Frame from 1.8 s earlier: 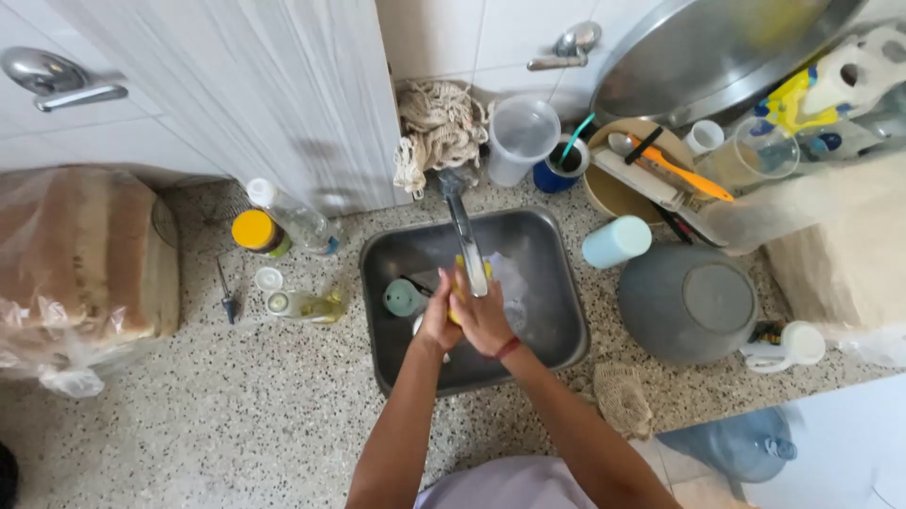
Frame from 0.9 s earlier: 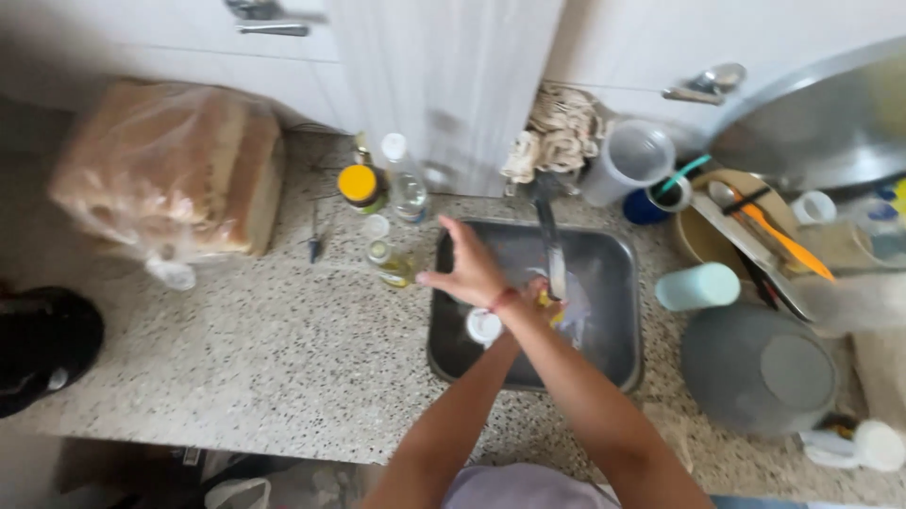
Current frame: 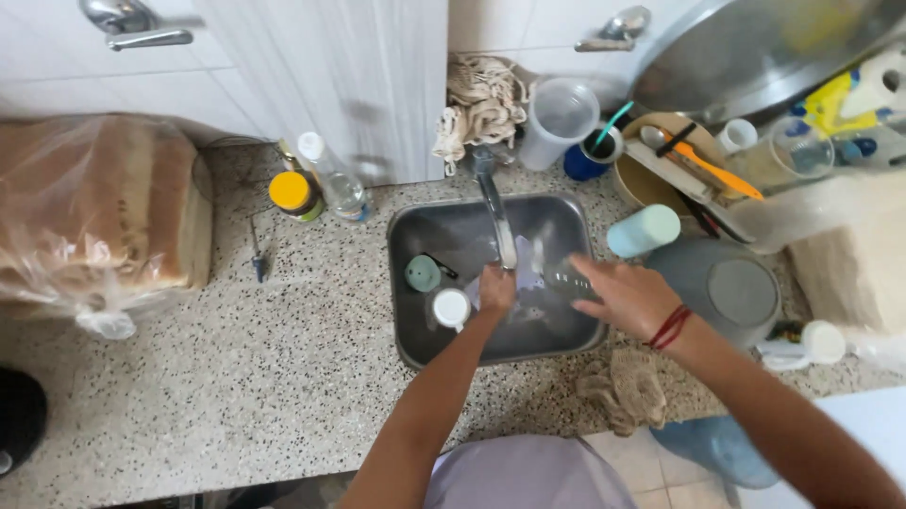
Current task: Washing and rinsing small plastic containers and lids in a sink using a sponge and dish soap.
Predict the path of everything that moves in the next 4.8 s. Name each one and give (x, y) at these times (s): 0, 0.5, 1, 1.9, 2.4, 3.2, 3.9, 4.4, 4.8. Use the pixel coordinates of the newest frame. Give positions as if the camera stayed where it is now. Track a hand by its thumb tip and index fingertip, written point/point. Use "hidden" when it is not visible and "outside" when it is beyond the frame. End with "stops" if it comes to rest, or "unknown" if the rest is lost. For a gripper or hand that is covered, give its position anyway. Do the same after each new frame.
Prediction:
yellow and pink sponge: (528, 285) (540, 290) (546, 281) (504, 261) (502, 286) (497, 284) (481, 281) (469, 288) (494, 287)
yellow dish soap bottle: (580, 286) (651, 269) (638, 242) (405, 219) (357, 243) stops
small white mug with red pattern: (452, 308) (452, 308) (452, 308) (452, 308) (452, 308) (452, 308) (456, 300) (450, 296) (479, 294)
left hand: (511, 265)/(510, 273) (541, 266)/(543, 266) (545, 260)/(543, 260) (518, 274)/(490, 245) (501, 241)/(495, 260) (495, 265)/(498, 275) (464, 311)/(443, 275) (478, 307)/(467, 271) (491, 303)/(477, 258)
right hand: (584, 307)/(569, 263) (610, 279)/(609, 281) (598, 261)/(596, 259) (364, 239)/(373, 211) (365, 257)/(369, 219) (498, 271)/(494, 272) (486, 278)/(492, 259) (463, 310)/(452, 294) (483, 296)/(479, 293)

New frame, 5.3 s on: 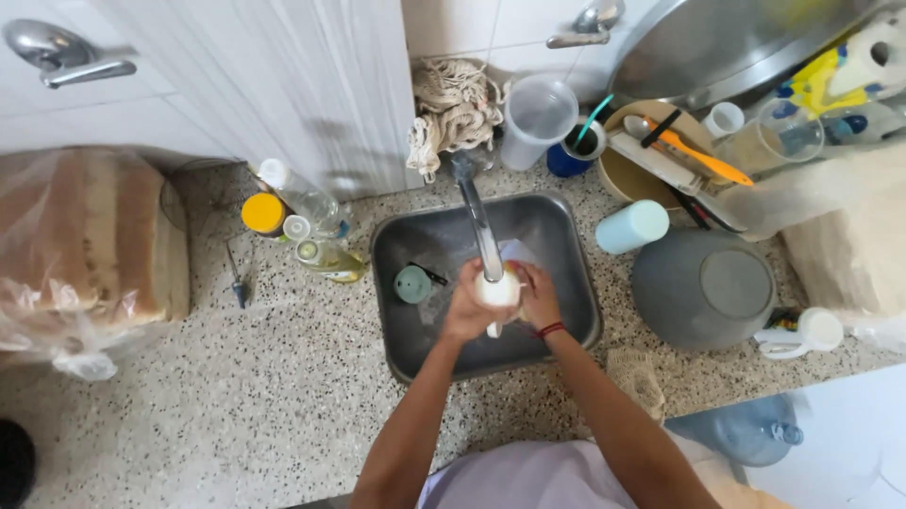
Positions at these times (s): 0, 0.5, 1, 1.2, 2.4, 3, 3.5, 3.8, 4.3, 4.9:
yellow and pink sponge: (499, 304) (514, 317) (498, 301) (492, 296) (477, 295) (474, 301) (471, 306) (467, 300) (460, 290) hidden
small white mug with red pattern: (495, 293) (505, 288) (493, 293) (475, 286) (461, 284) (460, 291) (453, 288) (466, 282) (449, 273) (458, 280)
left hand: (513, 313)/(479, 259) (500, 258)/(495, 257) (504, 308)/(507, 273) (472, 260)/(481, 263) (447, 262)/(470, 260) (456, 260)/(467, 268) (448, 262)/(461, 268) (467, 251)/(473, 264) (434, 248)/(454, 244) (452, 253)/(462, 259)
right hand: (517, 267)/(511, 259) (518, 294)/(513, 287) (487, 289)/(484, 277) (482, 285)/(479, 274) (483, 294)/(476, 283) (470, 317)/(466, 304) (459, 263)/(453, 273) (465, 258)/(462, 264) (436, 259)/(443, 255) (439, 271)/(445, 254)

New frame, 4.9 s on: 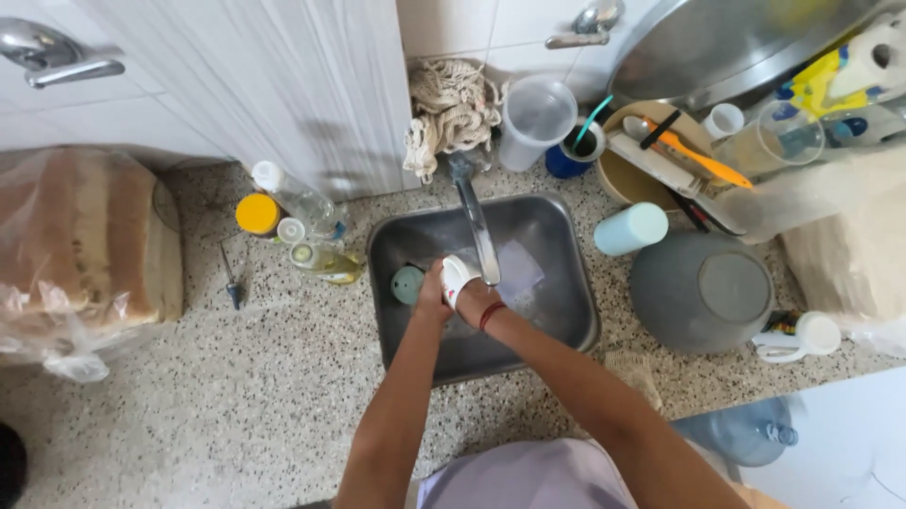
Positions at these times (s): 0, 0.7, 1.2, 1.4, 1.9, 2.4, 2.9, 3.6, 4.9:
yellow and pink sponge: hidden hidden (468, 313) (468, 296) (502, 292) (495, 304) (520, 295) (471, 310) hidden
small white mug with red pattern: (457, 280) (465, 284) (461, 275) (465, 275) (467, 281) (467, 288) (471, 296) (447, 316) (445, 303)
left hand: (451, 253)/(461, 259) (465, 268)/(471, 277) (448, 261)/(473, 263) (455, 257)/(471, 262) (488, 276)/(475, 272) (491, 287)/(459, 270) (478, 282)/(456, 272) (435, 288)/(453, 290) (436, 276)/(448, 284)
right hand: (438, 272)/(444, 254) (442, 298)/(441, 273) (470, 298)/(471, 289) (462, 304)/(467, 280) (485, 296)/(496, 271) (492, 277)/(495, 259) (511, 278)/(521, 256) (465, 332)/(469, 292) (411, 312)/(406, 302)

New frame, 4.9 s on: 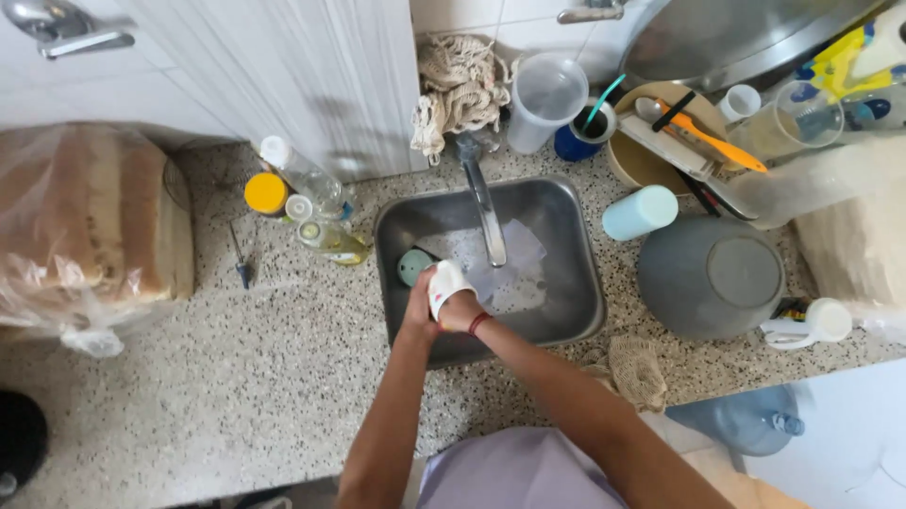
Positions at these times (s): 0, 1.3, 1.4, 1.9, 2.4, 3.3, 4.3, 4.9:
yellow and pink sponge: hidden (500, 321) (556, 333) (642, 369) stops
small white mug with red pattern: (449, 287) (461, 288) (471, 277) (511, 261) (464, 253) (482, 275) (516, 269) (502, 282)
left hand: (439, 260)/(452, 268) (448, 257)/(463, 265) (457, 247)/(473, 255) (510, 229)/(507, 237) (460, 235)/(454, 237) (508, 278)/(510, 264) (512, 254)/(506, 226) (482, 244)/(488, 247)
right hand: (415, 296)/(410, 286) (506, 335)/(500, 331) (555, 344)/(543, 337) (563, 326)/(577, 299) (473, 240)/(484, 235) (500, 259)/(491, 261) (507, 261)/(534, 245) (506, 258)/(489, 260)

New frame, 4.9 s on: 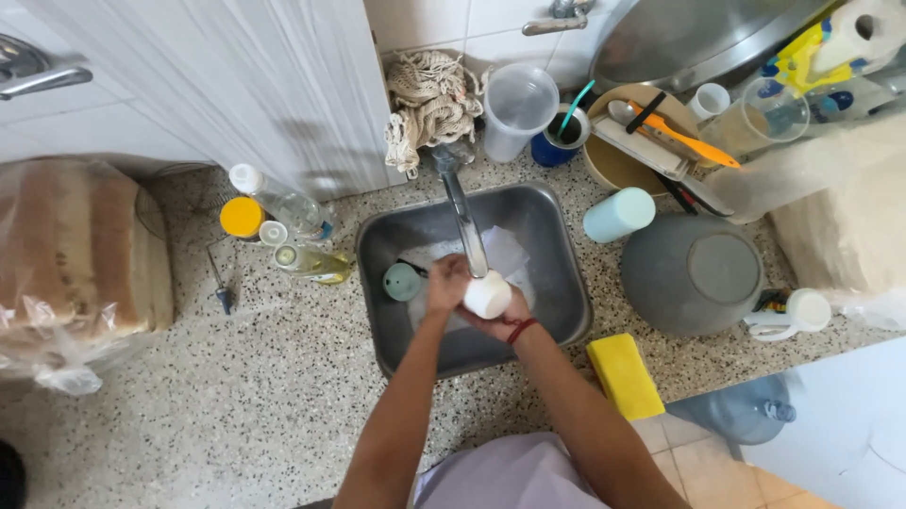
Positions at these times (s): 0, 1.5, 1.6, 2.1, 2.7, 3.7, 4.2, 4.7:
small white mug with red pattern: (487, 296) (499, 289) (499, 289) (475, 271) (490, 282) (490, 297) (481, 275) (457, 276)
left hand: (465, 259)/(471, 261) (512, 299)/(507, 278) (514, 302)/(508, 279) (485, 276)/(478, 281) (502, 303)/(483, 297) (490, 322)/(484, 311) (486, 269)/(476, 264) (452, 263)/(465, 265)
right hand: (489, 272)/(473, 275) (482, 261)/(474, 266) (486, 258)/(476, 265) (499, 264)/(484, 250) (501, 262)/(495, 260) (495, 280)/(483, 295) (500, 249)/(498, 249) (469, 260)/(479, 242)

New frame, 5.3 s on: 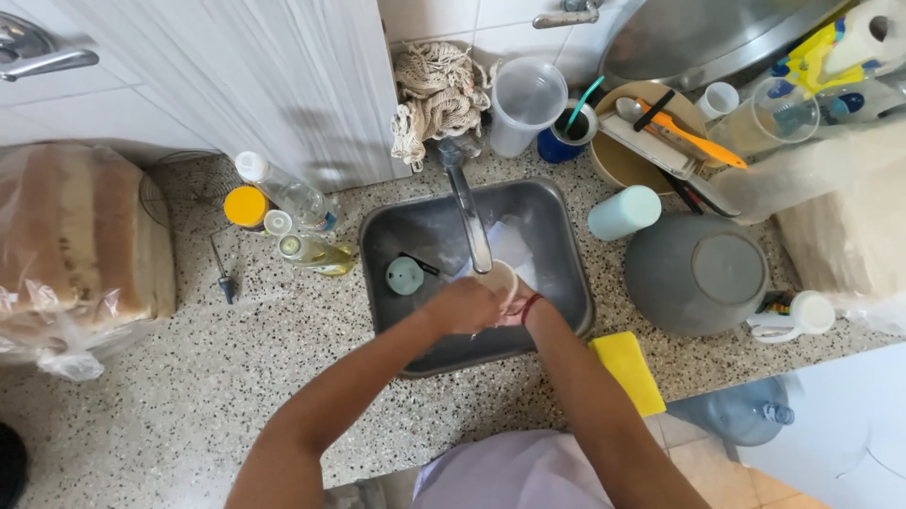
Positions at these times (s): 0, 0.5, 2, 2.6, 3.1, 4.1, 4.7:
small white mug with red pattern: (497, 284) (488, 277) (478, 283) (479, 278) (485, 284) (478, 274) (448, 306)
left hand: (504, 319)/(490, 308) (498, 283)/(500, 276) (505, 296)/(495, 268) (501, 320)/(493, 304) (487, 299)/(481, 285) (482, 294)/(485, 293) (421, 314)/(434, 312)
right hand: (502, 253)/(491, 256) (483, 265)/(485, 251) (481, 259)/(475, 264) (475, 261)/(474, 263) (478, 257)/(472, 272) (516, 262)/(527, 248) (525, 248)/(530, 243)

